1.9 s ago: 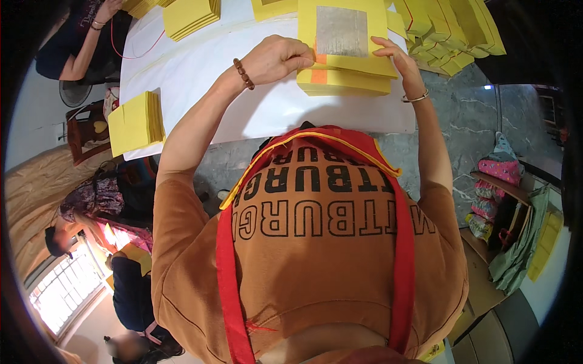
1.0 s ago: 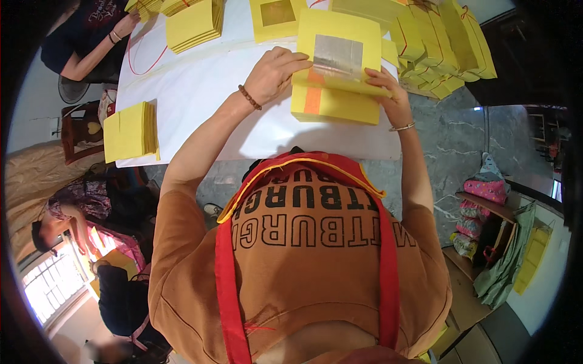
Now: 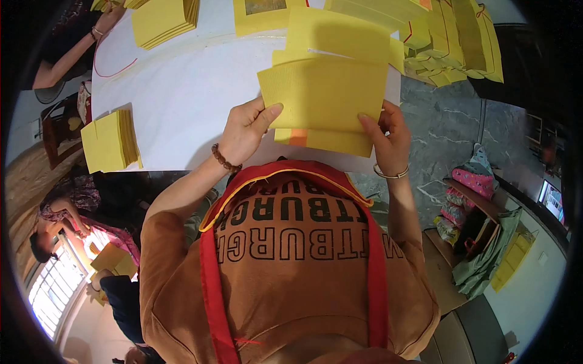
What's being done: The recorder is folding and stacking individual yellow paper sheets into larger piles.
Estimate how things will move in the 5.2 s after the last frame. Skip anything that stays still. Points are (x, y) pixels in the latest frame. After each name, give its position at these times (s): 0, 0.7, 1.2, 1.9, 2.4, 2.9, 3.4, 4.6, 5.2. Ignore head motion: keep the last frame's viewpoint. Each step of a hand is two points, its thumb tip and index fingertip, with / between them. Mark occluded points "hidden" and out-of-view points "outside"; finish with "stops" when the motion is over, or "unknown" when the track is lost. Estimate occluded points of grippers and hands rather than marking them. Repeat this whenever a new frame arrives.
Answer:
yellow paper sheets with silver foil square: (323, 95) (328, 88) (327, 86) (328, 89) (333, 92) (330, 94) (334, 93) (324, 89) (214, 7)
left hand: (277, 107)/(283, 109) (280, 91)/(268, 109) (281, 89)/(268, 108) (282, 87)/(271, 104) (285, 88)/(305, 76) (297, 113)/(324, 112) (319, 114)/(319, 69) (299, 93)/(285, 71) (181, 26)/(177, 19)
right hand: (363, 118)/(371, 105) (363, 119)/(366, 114) (363, 118)/(365, 115) (363, 113)/(366, 113) (362, 113)/(368, 111) (352, 116)/(365, 111) (335, 121)/(363, 109) (330, 122)/(364, 102) (371, 115)/(392, 90)

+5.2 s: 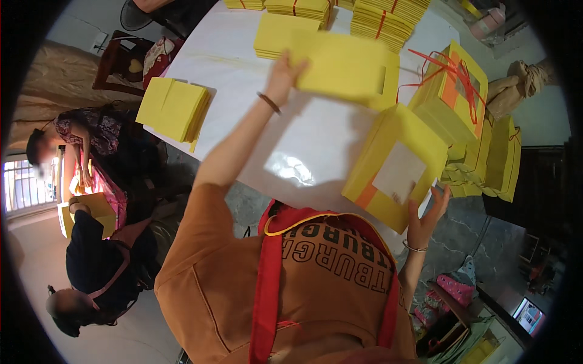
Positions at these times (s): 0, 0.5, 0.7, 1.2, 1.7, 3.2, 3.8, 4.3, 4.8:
yellow paper sheets with silver foil square: (339, 64) (293, 38) (291, 39) (288, 38) (288, 41) (283, 33) stops
yellow paper sheets with silver foil square: (401, 171) (401, 171) (401, 171) (401, 171) (401, 171) (398, 166) (401, 160) (392, 176) (387, 178)
left hand: (309, 61)/(304, 52) (274, 34)/(267, 28) (272, 36)/(264, 28) (303, 46)/(303, 40) (304, 45)/(303, 40) (366, 184)/(363, 177) (368, 169)/(359, 170) (350, 180)/(367, 186) (366, 163)/(364, 169)
right hand: (411, 203)/(432, 189) (409, 199)/(422, 189) (409, 200)/(421, 190) (409, 200)/(421, 189) (408, 197)/(420, 186) (423, 206)/(406, 192) (406, 201)/(411, 186) (408, 218)/(409, 211) (409, 205)/(415, 199)

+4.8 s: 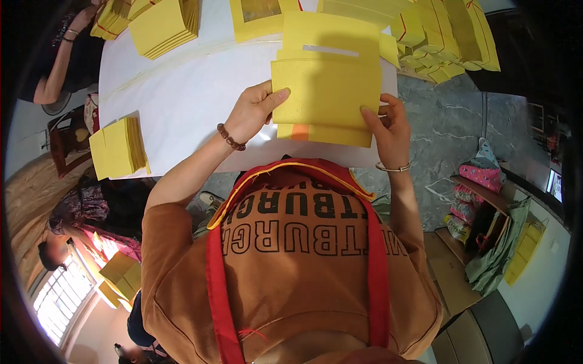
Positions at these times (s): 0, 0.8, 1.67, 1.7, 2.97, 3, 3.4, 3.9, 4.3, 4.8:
yellow paper sheets with silver foil square: (326, 93) (328, 87) (330, 85) (330, 85) (328, 82) (328, 82) (327, 82) (330, 84) outside (166, 28)
left hand: (287, 90)/(294, 96) (289, 85)/(284, 102) (308, 97)/(313, 69) (318, 106)/(329, 78) (312, 104)/(309, 66) (312, 105)/(303, 62) (309, 121)/(311, 82) (334, 113)/(349, 88) (213, 23)/outside (162, 39)/(168, 20)
right hand: (366, 110)/(372, 100) (365, 104)/(369, 98) (365, 100)/(368, 95) (364, 100)/(368, 95) (324, 111)/(340, 78) (325, 111)/(340, 78) (328, 110)/(342, 73) (360, 104)/(368, 74) (405, 93)/(406, 67) (367, 97)/(369, 76)

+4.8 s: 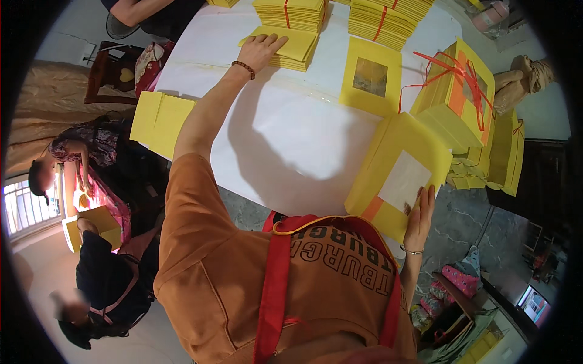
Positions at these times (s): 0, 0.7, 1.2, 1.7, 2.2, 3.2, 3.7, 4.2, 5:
yellow paper sheets with silver foil square: (406, 180) (406, 180) (406, 180) (406, 180) (404, 179) (404, 177) (407, 178) (393, 199) (392, 191)
left hand: (268, 48)/(284, 35) (288, 63)/(294, 44) (285, 63)/(293, 43) (359, 161)/(377, 148) (364, 207)/(366, 201) (366, 195)/(358, 191) (369, 204)/(376, 193) (351, 203)/(363, 204) (368, 176)/(363, 178)
right hand: (418, 208)/(424, 189) (416, 207)/(423, 190) (412, 208)/(423, 191) (408, 203)/(421, 187) (425, 203)/(411, 198) (430, 209)/(412, 192) (406, 206)/(411, 198) (398, 238)/(400, 231) (407, 214)/(413, 205)

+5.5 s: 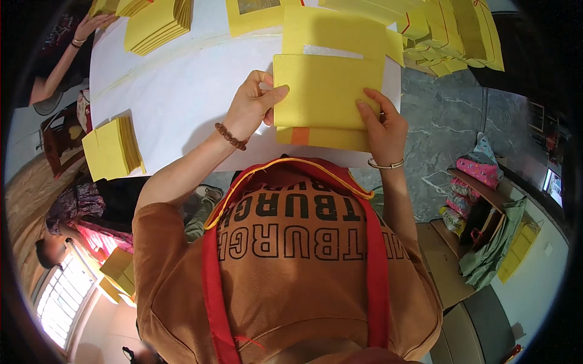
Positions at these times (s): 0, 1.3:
left hand: (285, 87)/(276, 86) (337, 141)/(345, 96)
right hand: (362, 105)/(367, 93) (333, 132)/(346, 94)

